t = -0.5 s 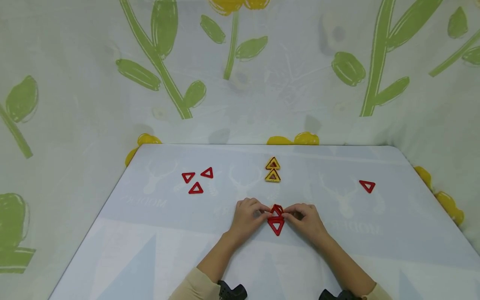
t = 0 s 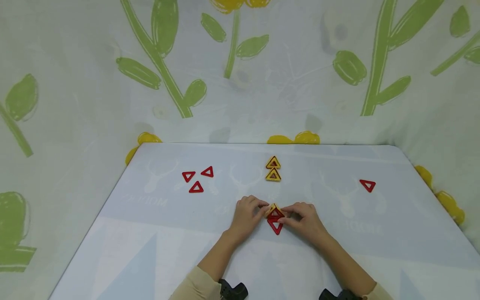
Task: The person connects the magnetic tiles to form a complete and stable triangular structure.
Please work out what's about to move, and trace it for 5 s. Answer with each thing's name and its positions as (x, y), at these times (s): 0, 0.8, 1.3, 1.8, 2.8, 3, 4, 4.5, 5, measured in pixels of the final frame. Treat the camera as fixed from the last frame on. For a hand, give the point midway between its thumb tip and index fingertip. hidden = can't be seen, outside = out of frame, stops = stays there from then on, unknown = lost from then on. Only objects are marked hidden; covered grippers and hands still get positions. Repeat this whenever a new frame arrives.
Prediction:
red and yellow four-tile magnetic assembly: (275, 217) (276, 218) (275, 217) (276, 217) (275, 217) (273, 217) (272, 207) (274, 197) (275, 191)
left hand: (268, 210) (269, 211) (263, 216) (263, 218) (264, 219) (264, 219) (265, 212) (266, 202) (267, 196)
right hand: (280, 218) (279, 223) (284, 219) (286, 219) (282, 217) (281, 217) (278, 211) (278, 203) (279, 196)

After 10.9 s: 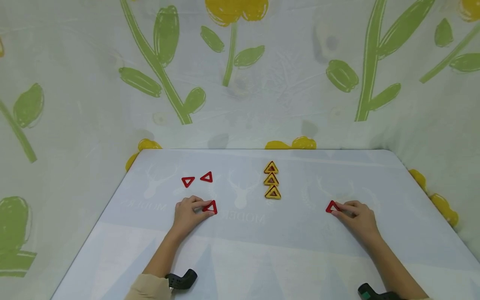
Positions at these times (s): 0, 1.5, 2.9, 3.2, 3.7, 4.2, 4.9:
red triangular magnetic tile: (211, 208) (229, 215) (251, 218) (256, 218) (262, 218) (265, 220) (266, 219)
red triangular magnetic tile: (333, 208) (307, 217) (287, 220) (285, 220) (280, 220) stops
left hand: (210, 208) (229, 215) (252, 219) (257, 219) (262, 220) stops
right hand: (335, 209) (310, 220) (289, 222) (285, 222) (280, 222) stops

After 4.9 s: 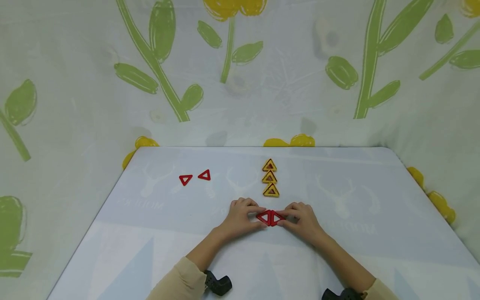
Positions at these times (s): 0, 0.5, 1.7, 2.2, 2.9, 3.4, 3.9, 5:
red triangular magnetic tile: (185, 179) (185, 179) (185, 179) (185, 179) (185, 181) (188, 188) (193, 193) (211, 198)
left hand: (264, 218) (248, 209) (197, 180) (180, 178) (179, 183) (182, 189) (187, 194) (207, 200)

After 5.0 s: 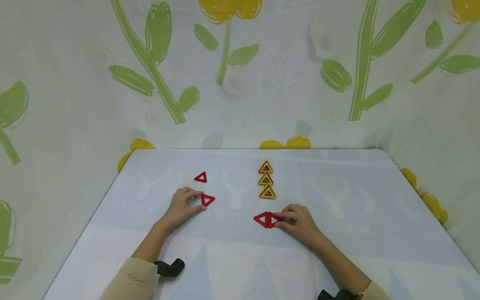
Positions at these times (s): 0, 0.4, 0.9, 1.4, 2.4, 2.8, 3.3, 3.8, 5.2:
red triangular magnetic tile: (207, 200) (214, 200) (222, 200) (231, 200) (253, 204) (257, 208) stops
left hand: (203, 202) (210, 201) (218, 201) (227, 201) (249, 206) (253, 209) (254, 210) (250, 207) (200, 177)

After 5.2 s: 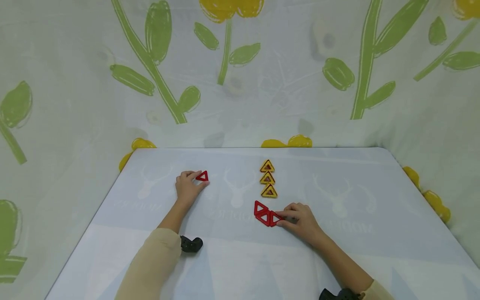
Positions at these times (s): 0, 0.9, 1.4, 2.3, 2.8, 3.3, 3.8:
red triangular magnetic tile: (203, 177) (208, 183) (210, 188) (218, 200) (226, 208) (236, 215) (248, 225)
left hand: (202, 177) (205, 183) (208, 188) (216, 201) (224, 208) (235, 218) (247, 227)

